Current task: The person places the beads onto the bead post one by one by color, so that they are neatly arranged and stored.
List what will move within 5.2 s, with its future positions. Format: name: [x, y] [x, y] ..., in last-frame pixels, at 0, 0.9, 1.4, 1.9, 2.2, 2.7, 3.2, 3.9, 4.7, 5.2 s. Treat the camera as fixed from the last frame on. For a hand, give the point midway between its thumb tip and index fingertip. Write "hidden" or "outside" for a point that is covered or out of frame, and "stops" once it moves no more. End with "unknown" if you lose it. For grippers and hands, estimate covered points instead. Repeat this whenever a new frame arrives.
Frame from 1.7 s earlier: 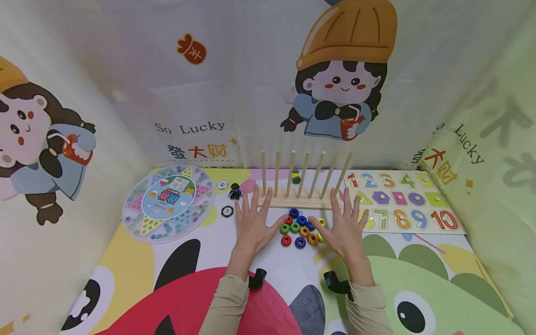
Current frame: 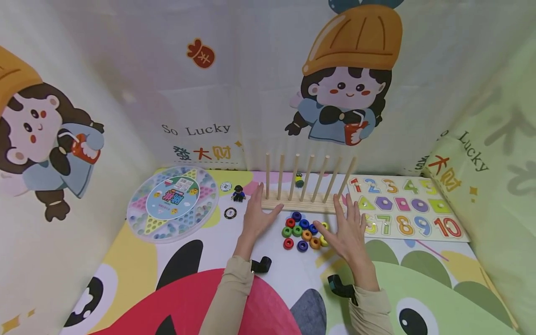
yellow bead: [324, 226] [324, 226] [321, 206] [280, 163] [270, 153] [267, 198] stops
yellow bead: [323, 241] [323, 241] [323, 241] [323, 241] [323, 241] [323, 241] [323, 241] [324, 240] [296, 192] [276, 157]
right hand: [327, 210] [324, 228] [319, 207] [279, 164] [268, 154] [276, 157] [310, 195] [323, 244] [295, 194] [277, 158]

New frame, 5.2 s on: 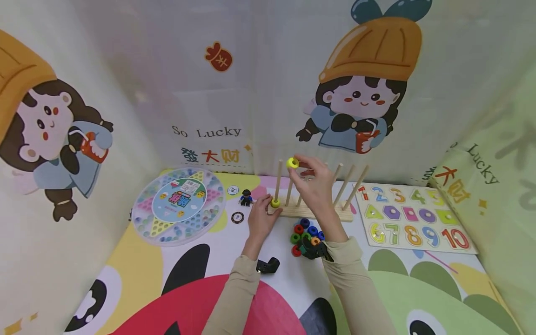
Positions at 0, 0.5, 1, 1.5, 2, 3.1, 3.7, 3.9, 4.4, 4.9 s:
yellow bead: [292, 163] [278, 199] stops
blue bead: [322, 235] [322, 235] [322, 235] [322, 235] [322, 235] [311, 195] [299, 159] [297, 159] [287, 204] [287, 204]
right hand: [292, 164] [282, 156] [310, 185] [327, 229] [328, 238] [313, 198] [300, 160] [298, 159] [300, 164] [309, 202]

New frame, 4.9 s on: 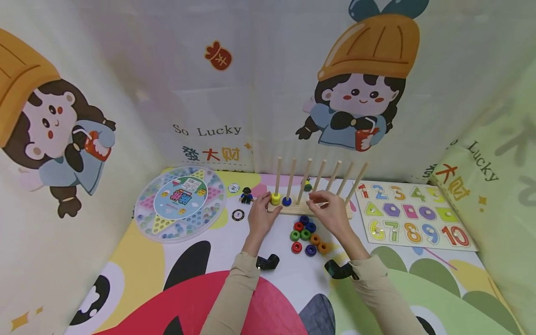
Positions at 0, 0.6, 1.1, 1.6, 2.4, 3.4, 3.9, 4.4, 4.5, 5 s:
blue bead: [311, 227] [312, 227] [315, 226] [312, 199] [297, 156] [287, 197] stops
right hand: [308, 200] [311, 229] [314, 228] [311, 202] [296, 155] [310, 185] [309, 212] [305, 222] [305, 223] [306, 217]

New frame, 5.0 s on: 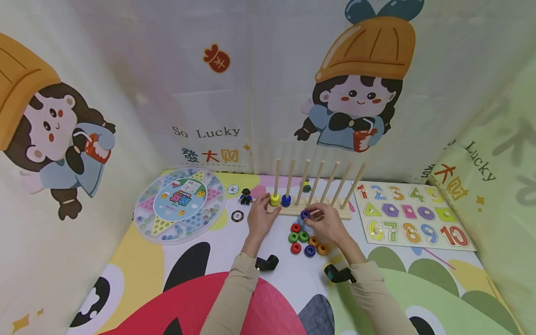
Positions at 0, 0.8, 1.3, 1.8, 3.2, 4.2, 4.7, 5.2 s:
purple bead: [306, 215] [316, 170] [310, 159] [297, 203] stops
purple bead: [310, 251] [310, 251] [310, 251] [310, 251] [309, 251] [310, 252] [310, 229] [316, 193]
right hand: [305, 217] [316, 170] [311, 159] [310, 159] [310, 251] [309, 257] [310, 231] [316, 194]

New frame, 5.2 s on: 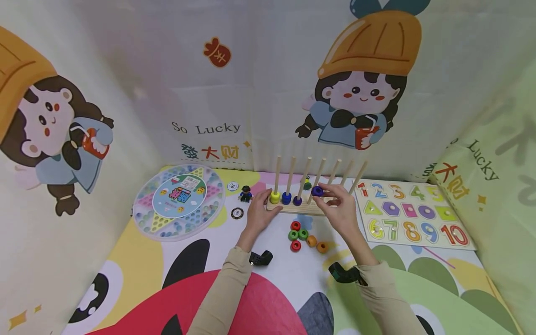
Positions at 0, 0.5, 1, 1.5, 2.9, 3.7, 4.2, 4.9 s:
purple bead: [317, 191] [314, 157] [311, 156] [309, 161] [299, 196] stops
orange bead: [312, 241] [312, 241] [312, 241] [312, 241] [312, 241] [317, 231] [319, 229] [322, 205]
right hand: [317, 192] [315, 158] [313, 155] [312, 156] [318, 237] [315, 236] [318, 233] [322, 207]

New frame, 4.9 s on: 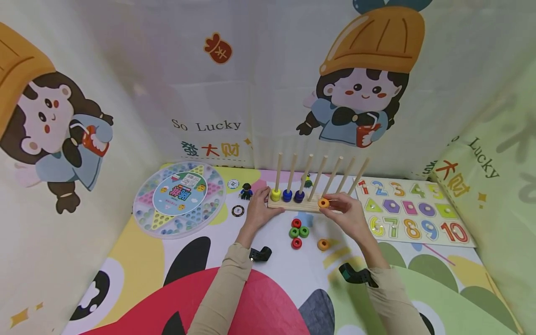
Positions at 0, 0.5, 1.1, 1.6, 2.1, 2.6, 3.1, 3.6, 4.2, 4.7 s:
orange bead: [323, 203] [327, 168] [328, 154] [330, 152] [329, 154] [310, 199] stops
orange bead: [323, 245] [323, 245] [323, 245] [323, 245] [323, 245] [323, 245] [323, 245] [324, 244] [323, 235] [327, 205]
right hand: [323, 204] [328, 168] [330, 152] [331, 151] [331, 152] [329, 154] [324, 206] [324, 247] [323, 239] [327, 206]

